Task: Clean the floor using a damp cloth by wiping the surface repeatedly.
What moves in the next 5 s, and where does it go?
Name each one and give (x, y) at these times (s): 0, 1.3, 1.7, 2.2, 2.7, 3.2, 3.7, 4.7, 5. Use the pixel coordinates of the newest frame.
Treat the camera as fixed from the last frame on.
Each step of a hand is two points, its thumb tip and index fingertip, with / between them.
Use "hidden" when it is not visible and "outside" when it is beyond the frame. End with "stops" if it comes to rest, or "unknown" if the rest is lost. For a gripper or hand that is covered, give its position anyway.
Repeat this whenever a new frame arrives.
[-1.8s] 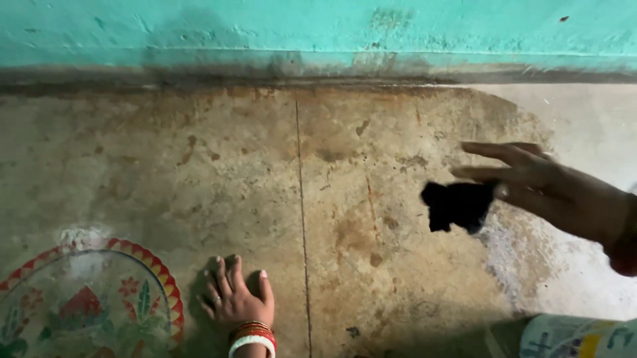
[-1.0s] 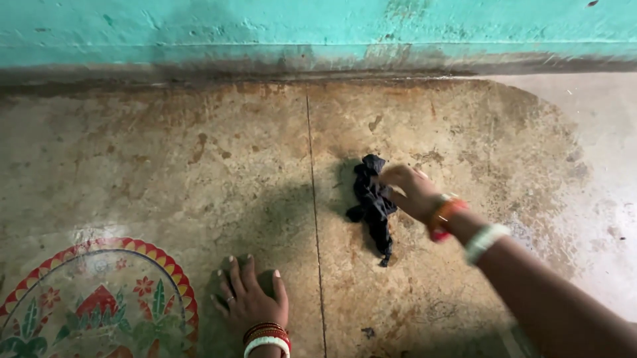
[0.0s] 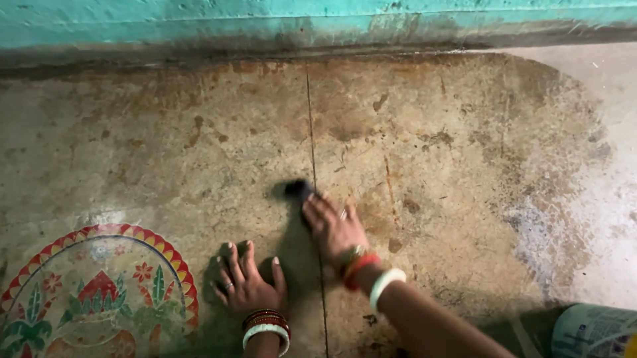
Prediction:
black cleaning cloth: (311, 202) (324, 236) (494, 187) (277, 196) (446, 144) (411, 132) (313, 146) (424, 202) (316, 208)
right hand: (324, 240)/(307, 207) (331, 268)/(317, 242) (483, 214)/(480, 191) (290, 226)/(278, 200) (447, 175)/(438, 152) (404, 143)/(396, 145) (328, 186)/(318, 150) (417, 242)/(413, 216) (312, 256)/(305, 228)

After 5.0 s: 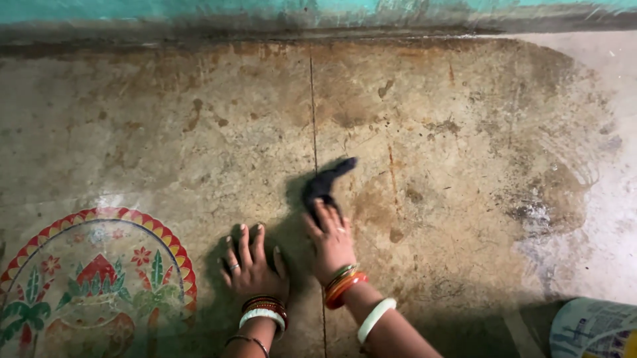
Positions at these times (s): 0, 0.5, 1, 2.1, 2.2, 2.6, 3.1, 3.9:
black cleaning cloth: (321, 194) (315, 206) (323, 202) (273, 159) (216, 165) (212, 235) (187, 220) (148, 198)
left hand: (275, 249)/(257, 227) (274, 248)/(256, 226) (339, 212)/(317, 177) (279, 171)/(274, 140) (224, 171)/(210, 143) (217, 258)/(217, 217) unknown
right hand: (316, 242)/(309, 214) (389, 249)/(409, 221) (390, 251)/(411, 222) (390, 255)/(409, 227) (390, 255)/(409, 226) (393, 254)/(412, 225) (395, 253)/(414, 225) (390, 256)/(409, 227)

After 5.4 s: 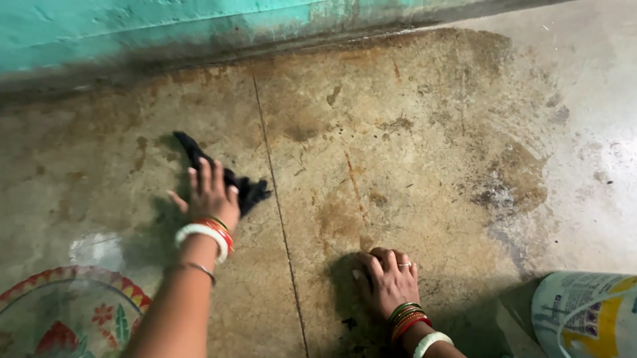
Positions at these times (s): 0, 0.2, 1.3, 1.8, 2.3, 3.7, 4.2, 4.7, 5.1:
black cleaning cloth: (221, 179) (260, 207) (300, 229) (382, 116) (497, 169) (369, 117) (240, 174) (526, 152) (424, 111)
left hand: (235, 189)/(219, 162) (274, 222)/(261, 191) (270, 282)/(241, 258) (268, 282)/(241, 258) (266, 282)/(236, 257) (264, 283)/(237, 260) (266, 284)/(238, 260) stops
right hand: (357, 275)/(362, 254) (359, 275)/(365, 253) (299, 272)/(300, 240) (377, 150)/(371, 124) (473, 193)/(494, 170) (355, 152)/(362, 124) (273, 200)/(242, 175) (509, 170)/(519, 154) (403, 141)/(414, 118)

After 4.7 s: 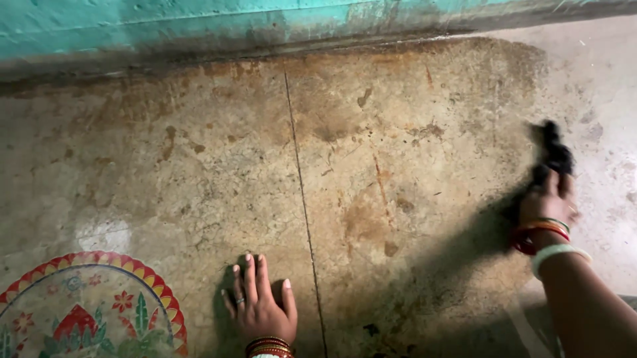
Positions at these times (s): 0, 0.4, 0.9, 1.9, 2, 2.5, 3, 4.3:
black cleaning cloth: (553, 165) (450, 116) (280, 234) (307, 222) (303, 199) (295, 165) (321, 304) (559, 275)
right hand: (535, 182)/(545, 167) (426, 146)/(438, 123) (317, 270)/(292, 252) (329, 253)/(309, 224) (323, 228)/(303, 199) (322, 197)/(301, 173) (342, 352)/(318, 327) (515, 291)/(545, 280)

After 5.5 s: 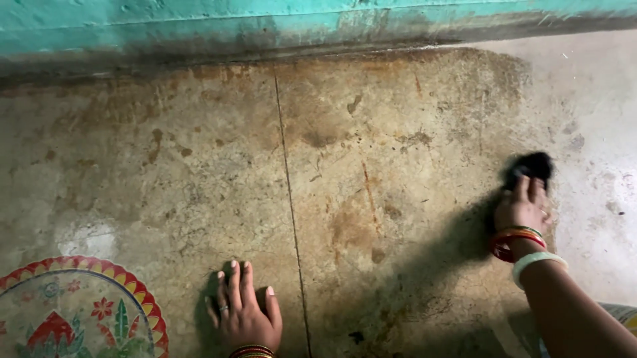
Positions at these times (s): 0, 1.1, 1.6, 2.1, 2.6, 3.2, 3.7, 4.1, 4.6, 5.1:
black cleaning cloth: (526, 177) (264, 152) (539, 149) (414, 192) (363, 227) (353, 206) (177, 216) (292, 303) (327, 346) (175, 219)
left hand: (269, 290)/(245, 264) (274, 269)/(249, 252) (289, 272)/(261, 244) (284, 273)/(258, 245) (283, 276)/(262, 240) (383, 219)/(360, 179) (208, 217)/(184, 185) outside/(303, 313) outside (196, 214)/(176, 181)
right hand: (504, 192)/(524, 175) (285, 193)/(277, 154) (518, 190)/(529, 156) (401, 236)/(404, 207) (405, 321)/(424, 292) stops

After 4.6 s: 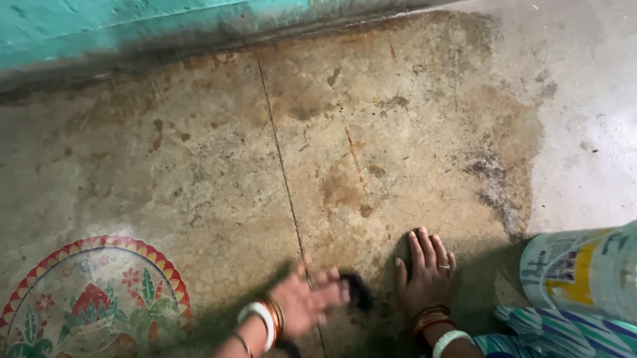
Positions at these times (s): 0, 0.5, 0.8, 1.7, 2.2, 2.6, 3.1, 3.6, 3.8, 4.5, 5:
black cleaning cloth: (333, 296) (186, 197) (185, 234) (304, 240) (265, 145) (401, 197) (264, 150) (227, 190) (227, 191) (342, 271) (313, 181)
left hand: (325, 330)/(346, 310) (204, 191)/(183, 164) (201, 245)/(183, 215) (318, 243)/(317, 208) (312, 157)/(285, 130) (437, 218)/(432, 189) (278, 160)/(274, 134) (256, 203)/(236, 178) (256, 205)/(235, 179) (344, 316)/(357, 282) (322, 209)/(332, 181)
right hand: (398, 261)/(413, 234) (401, 262)/(416, 236) (401, 261)/(416, 235) (397, 262)/(412, 236) (396, 261)/(411, 235) (399, 263)/(417, 242) (398, 263)/(413, 236) (390, 247)/(408, 220) (364, 183)/(380, 153) (358, 174)/(372, 140) (359, 176)/(371, 142)

